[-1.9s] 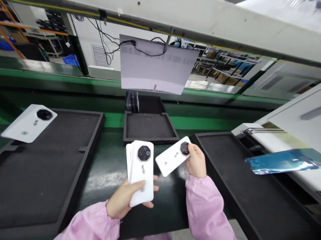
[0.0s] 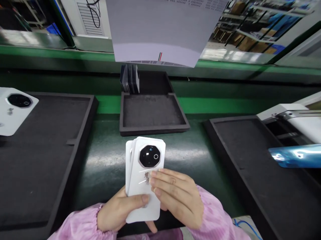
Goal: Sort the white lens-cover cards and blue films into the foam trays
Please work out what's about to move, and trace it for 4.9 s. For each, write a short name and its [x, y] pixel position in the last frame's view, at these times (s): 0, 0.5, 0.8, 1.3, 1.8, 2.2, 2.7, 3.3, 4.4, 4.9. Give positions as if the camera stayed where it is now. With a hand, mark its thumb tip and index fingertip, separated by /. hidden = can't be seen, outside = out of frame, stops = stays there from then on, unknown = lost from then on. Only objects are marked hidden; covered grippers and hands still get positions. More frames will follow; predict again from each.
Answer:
stack of white lens-cover cards: [143, 180] [145, 181] [147, 183] [148, 183] [121, 169] [147, 181] [148, 179] [145, 180] [146, 180] [135, 173]
white lens-cover card: [146, 179] [147, 181] [150, 182] [161, 180] [150, 179] hidden hidden hidden hidden [159, 183]
white lens-cover card: hidden hidden hidden hidden [124, 168] [150, 182] [152, 182] [147, 180] [149, 181] [196, 145]
left hand: [152, 195]/[161, 190] [153, 196]/[161, 194] [156, 199]/[163, 192] [159, 205]/[164, 190] [124, 174]/[142, 169] [150, 188]/[158, 182] [153, 192]/[159, 183] [147, 195]/[158, 202] [151, 195]/[160, 188] [142, 183]/[152, 177]
right hand: [160, 198]/[151, 194] [163, 192]/[153, 189] [161, 179]/[155, 174] [176, 151]/[178, 146] [152, 156]/[154, 156] [168, 155]/[169, 152] [166, 162]/[168, 165] [165, 198]/[153, 194] [160, 180]/[156, 170] [216, 138]/[217, 134]

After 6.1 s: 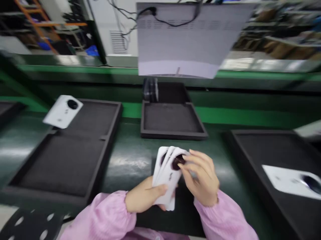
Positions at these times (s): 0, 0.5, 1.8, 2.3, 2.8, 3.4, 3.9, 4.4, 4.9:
stack of white lens-cover cards: [167, 176] [162, 169] [164, 173] [163, 173] [153, 164] [169, 173] [161, 168] stops
white lens-cover card: [170, 177] [165, 170] [167, 173] [186, 163] [170, 184] hidden hidden hidden hidden
white lens-cover card: hidden hidden hidden [168, 174] [158, 164] [173, 175] [166, 169] stops
left hand: [171, 186]/[178, 187] [165, 177]/[171, 178] [170, 180]/[176, 178] [168, 178]/[175, 178] [160, 168]/[164, 160] [172, 183]/[176, 184] [166, 176]/[173, 178] [166, 176]/[175, 186] [166, 176]/[176, 183]
right hand: [183, 164]/[183, 168] [172, 179]/[167, 176] [177, 168]/[178, 153] [213, 145]/[210, 145] [174, 151]/[170, 150] [186, 155]/[188, 156] [174, 177]/[170, 176] [174, 177]/[170, 175] [176, 176]/[172, 172]

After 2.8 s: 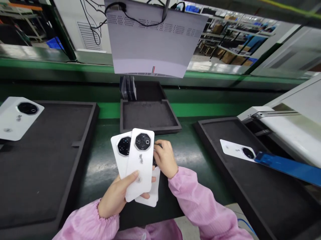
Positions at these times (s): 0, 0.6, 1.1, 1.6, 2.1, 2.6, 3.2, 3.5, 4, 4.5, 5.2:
stack of white lens-cover cards: [134, 165] [151, 171] [143, 168] [143, 168] [143, 168] [148, 173] [136, 168] [147, 178] [153, 176] [148, 178] [146, 175]
white lens-cover card: [139, 165] [155, 172] [148, 168] [147, 168] [148, 168] [155, 174] [153, 175] hidden hidden hidden hidden
left hand: [141, 168]/[145, 159] [154, 181]/[158, 180] [148, 175]/[155, 175] [148, 175]/[157, 183] [148, 175]/[157, 179] [155, 182]/[161, 176] [140, 166]/[152, 170] [153, 179]/[159, 185] [155, 184]/[158, 192] [154, 179]/[160, 184] [152, 179]/[159, 185]
right hand: [154, 149]/[151, 148] [164, 151]/[166, 151] [156, 174]/[151, 174] [155, 174]/[151, 173] [157, 172]/[152, 170] [161, 155]/[164, 138] [151, 154]/[151, 151] [162, 153]/[163, 148] [160, 156]/[163, 154] [159, 179]/[151, 179] [159, 184]/[155, 182]

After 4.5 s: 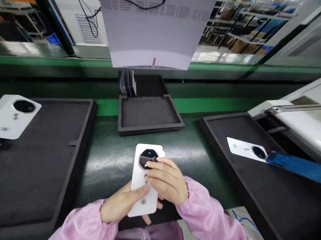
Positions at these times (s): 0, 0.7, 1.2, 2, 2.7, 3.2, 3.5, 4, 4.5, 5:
stack of white lens-cover cards: [145, 180] [143, 178] [152, 182] [143, 176] [143, 176] [149, 183] [151, 175] [149, 182] [145, 183] [139, 181]
left hand: [151, 183]/[158, 187] [149, 182]/[157, 188] [155, 189]/[161, 196] [148, 179]/[155, 180] [149, 179]/[155, 179] [156, 192]/[161, 190] [134, 178]/[137, 172] [148, 203]/[141, 175] [128, 197]/[135, 184] [129, 189]/[125, 173]
right hand: [155, 184]/[147, 183] [155, 190]/[151, 187] [162, 159]/[162, 157] [155, 181]/[149, 179] [155, 183]/[148, 180] [152, 170]/[154, 148] [157, 154]/[158, 151] [149, 169]/[152, 159] [151, 181]/[152, 171] [150, 178]/[149, 169]

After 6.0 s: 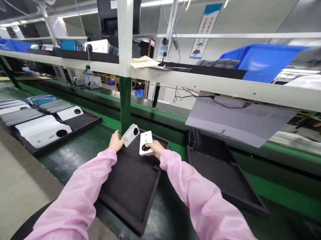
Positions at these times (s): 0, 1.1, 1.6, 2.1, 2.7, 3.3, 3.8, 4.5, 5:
stack of white lens-cover cards: [146, 143] [132, 135] [133, 135] [132, 135] [131, 134] [134, 131] stops
thick bundle of white cards: [130, 135] [129, 134] [131, 133] [129, 132] [128, 132] [130, 127] stops
left hand: [125, 137]/[120, 130] [123, 140]/[126, 136] [129, 143]/[126, 133] [128, 145]/[121, 130] [123, 141]/[125, 134] [127, 137]/[118, 128] unknown
right hand: [145, 145]/[145, 143] [128, 134]/[133, 133] [130, 135]/[130, 135] [127, 139]/[132, 135] [124, 144]/[132, 132] [130, 150]/[134, 139] outside/[297, 230] outside outside

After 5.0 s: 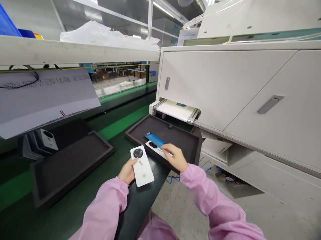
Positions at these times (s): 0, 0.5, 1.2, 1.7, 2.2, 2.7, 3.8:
white card with blue backing: [142, 165] [134, 174] [126, 181] [107, 199] [106, 207] [109, 198] outside
white card with blue backing: [155, 139] [156, 140] [139, 150] [130, 179] [114, 200] [114, 193] [49, 239]
white card with blue backing: [159, 150] [159, 150] [159, 150] [159, 150] [159, 150] [155, 156] outside
left hand: [140, 158]/[141, 152] [133, 160]/[137, 158] [125, 162]/[135, 157] [108, 169]/[125, 163] [117, 172]/[131, 173] [118, 172]/[129, 172] [83, 229]/[63, 202]
right hand: [162, 151]/[158, 149] [162, 150]/[162, 145] [154, 142]/[151, 140] [136, 154]/[135, 150] [116, 173]/[109, 170] [157, 157]/[158, 148] outside/[61, 217]

